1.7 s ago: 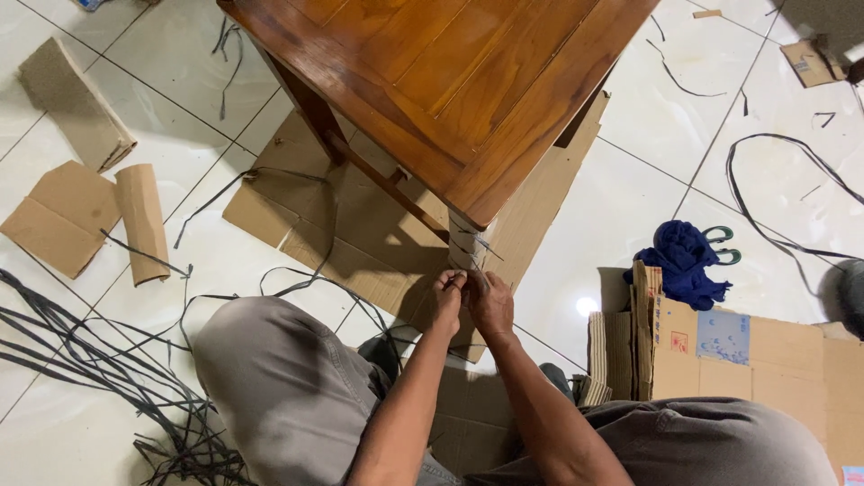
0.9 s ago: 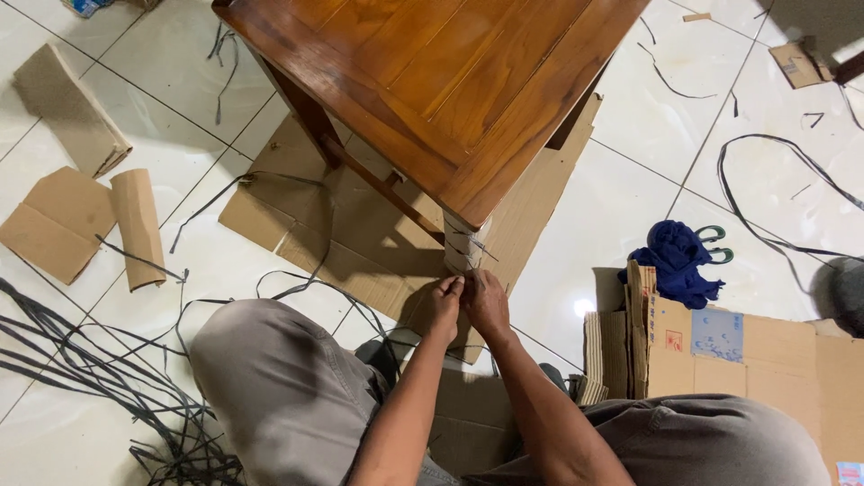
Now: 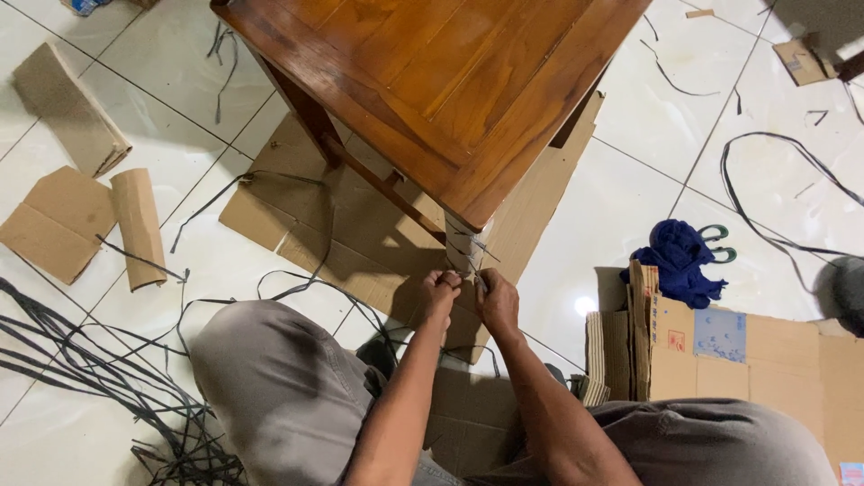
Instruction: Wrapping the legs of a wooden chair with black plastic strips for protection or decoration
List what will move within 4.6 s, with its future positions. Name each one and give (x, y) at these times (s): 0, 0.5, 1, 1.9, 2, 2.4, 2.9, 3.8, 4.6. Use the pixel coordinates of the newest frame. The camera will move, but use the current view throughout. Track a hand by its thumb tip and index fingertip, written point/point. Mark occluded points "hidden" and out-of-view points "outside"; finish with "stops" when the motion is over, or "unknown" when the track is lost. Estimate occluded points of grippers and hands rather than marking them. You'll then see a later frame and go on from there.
right hand: (477, 283)/(480, 280) (484, 266)/(483, 266) (465, 272)/(471, 267) stops

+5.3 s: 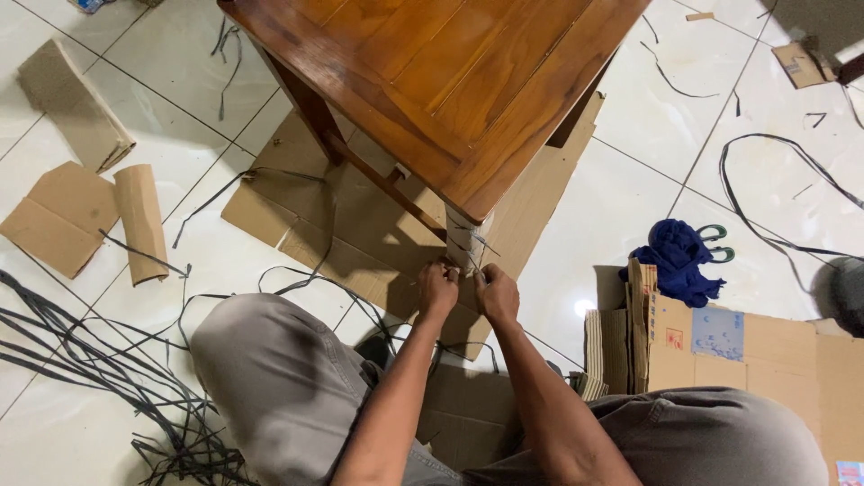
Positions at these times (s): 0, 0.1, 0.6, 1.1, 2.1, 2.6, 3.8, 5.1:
wooden chair: (437, 77) (437, 77) (437, 77) (451, 70) (445, 50) (443, 42) (406, 76) (439, 76)
short black plastic strip: (467, 271) (469, 270) (569, 244) stops
large flat cardboard sheet: (400, 234) (400, 234) (400, 234) (400, 234) (413, 226) (422, 219) (434, 240) (447, 251)
left hand: (451, 269)/(449, 275) (452, 271)/(449, 274) (434, 245)/(428, 248) (395, 163)/(391, 156) (377, 87)/(360, 107) (370, 70)/(385, 74) (422, 175)/(442, 192) (608, 370)/(603, 375)
right hand: (478, 273)/(481, 278) (485, 270)/(486, 273) (535, 234)/(532, 239) (531, 186)/(554, 156) (523, 149)/(578, 111) (550, 142)/(593, 95) (625, 146)/(622, 98) (678, 412)/(697, 411)

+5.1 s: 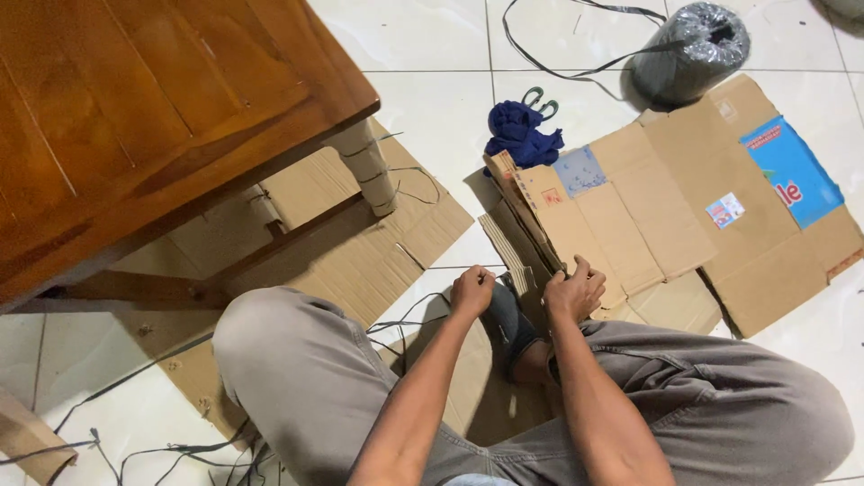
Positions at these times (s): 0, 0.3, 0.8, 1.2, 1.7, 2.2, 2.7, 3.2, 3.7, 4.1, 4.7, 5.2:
folded cardboard strip: (529, 263) (529, 263) (524, 278) (488, 261) (426, 281) (339, 291) (305, 292) (305, 265) (284, 241) (278, 242) (273, 237) (271, 240)
left hand: (490, 276)/(491, 282) (477, 287)/(480, 291) (474, 293)/(474, 296) (475, 295)/(478, 272) (409, 269)/(407, 266) (326, 274)/(319, 267) (312, 294)/(304, 287) (282, 273)/(300, 280) (250, 240)/(274, 258) (227, 238)/(255, 257) (234, 239)/(261, 258) (232, 245)/(255, 271)
right hand: (559, 274)/(573, 265) (554, 269)/(564, 268) (537, 295)/(540, 292) (487, 257)/(492, 246) (392, 270)/(398, 262) (356, 291)/(364, 298) (335, 298)/(342, 286) (319, 264)/(313, 251) (291, 235)/(282, 228) (284, 232)/(278, 226) (302, 232)/(288, 224) (299, 232)/(289, 223)

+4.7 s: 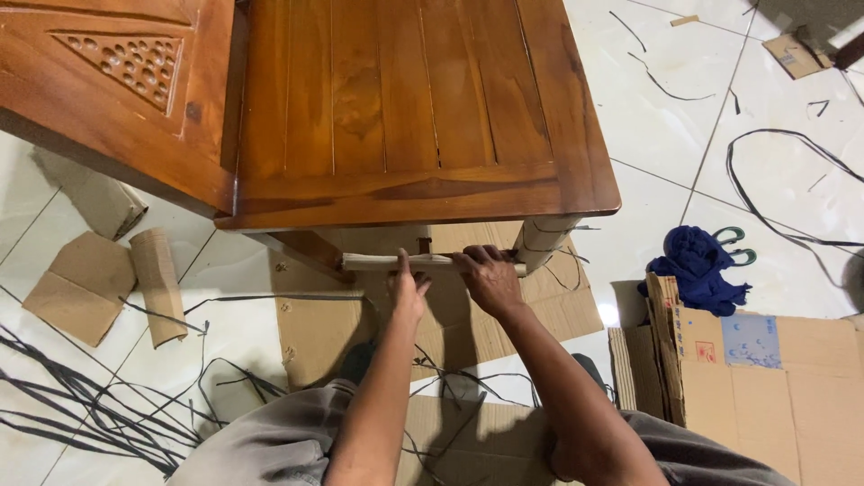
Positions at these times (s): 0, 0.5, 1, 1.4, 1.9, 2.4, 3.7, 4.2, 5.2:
left hand: (398, 248)/(402, 267) (393, 252)/(391, 274) (404, 270)/(385, 266) (395, 274)/(401, 257) (389, 271)/(392, 257) (390, 269)/(394, 245) (397, 273)/(401, 262) (401, 270)/(405, 265) (436, 304)/(432, 271)
right hand: (462, 272)/(454, 260) (460, 271)/(455, 259) (460, 269)/(458, 260) (463, 267)/(458, 261) (461, 267)/(455, 258) (462, 259)/(456, 244) (466, 267)/(465, 249) (468, 266)/(466, 255) (487, 280)/(485, 256)

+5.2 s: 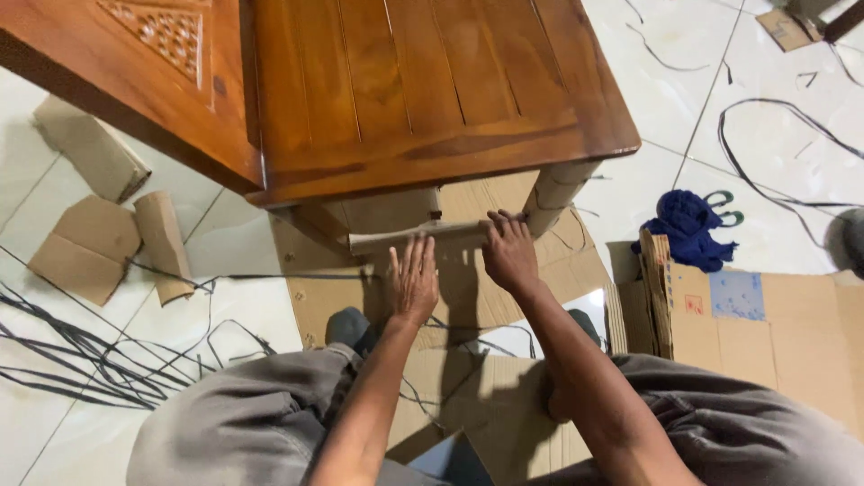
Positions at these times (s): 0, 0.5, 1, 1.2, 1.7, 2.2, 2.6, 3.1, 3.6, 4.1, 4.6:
long black plastic strip: (466, 331) (457, 333) (430, 335) (410, 334) (339, 340) (285, 377) (280, 391) (237, 415) (266, 405) (303, 370) (286, 373)
left hand: (434, 272)/(431, 239) (429, 312)/(433, 303) (416, 323)/(419, 316) (398, 330)/(401, 321) (347, 336)/(352, 330) (292, 378)/(293, 372) (296, 415)/(290, 398) (203, 379)/(224, 360) (209, 369)/(218, 357) (325, 387)/(321, 384) (297, 370)/(294, 378)
right hand: (484, 246)/(482, 222) (505, 311)/(505, 306) (457, 356)/(447, 343) (433, 356)/(427, 344) (367, 328)/(366, 318) (332, 356)/(329, 339) (327, 370)/(326, 357) (281, 384)/(283, 380) (299, 341)/(298, 349) (322, 334)/(328, 338) (321, 335)/(327, 337)

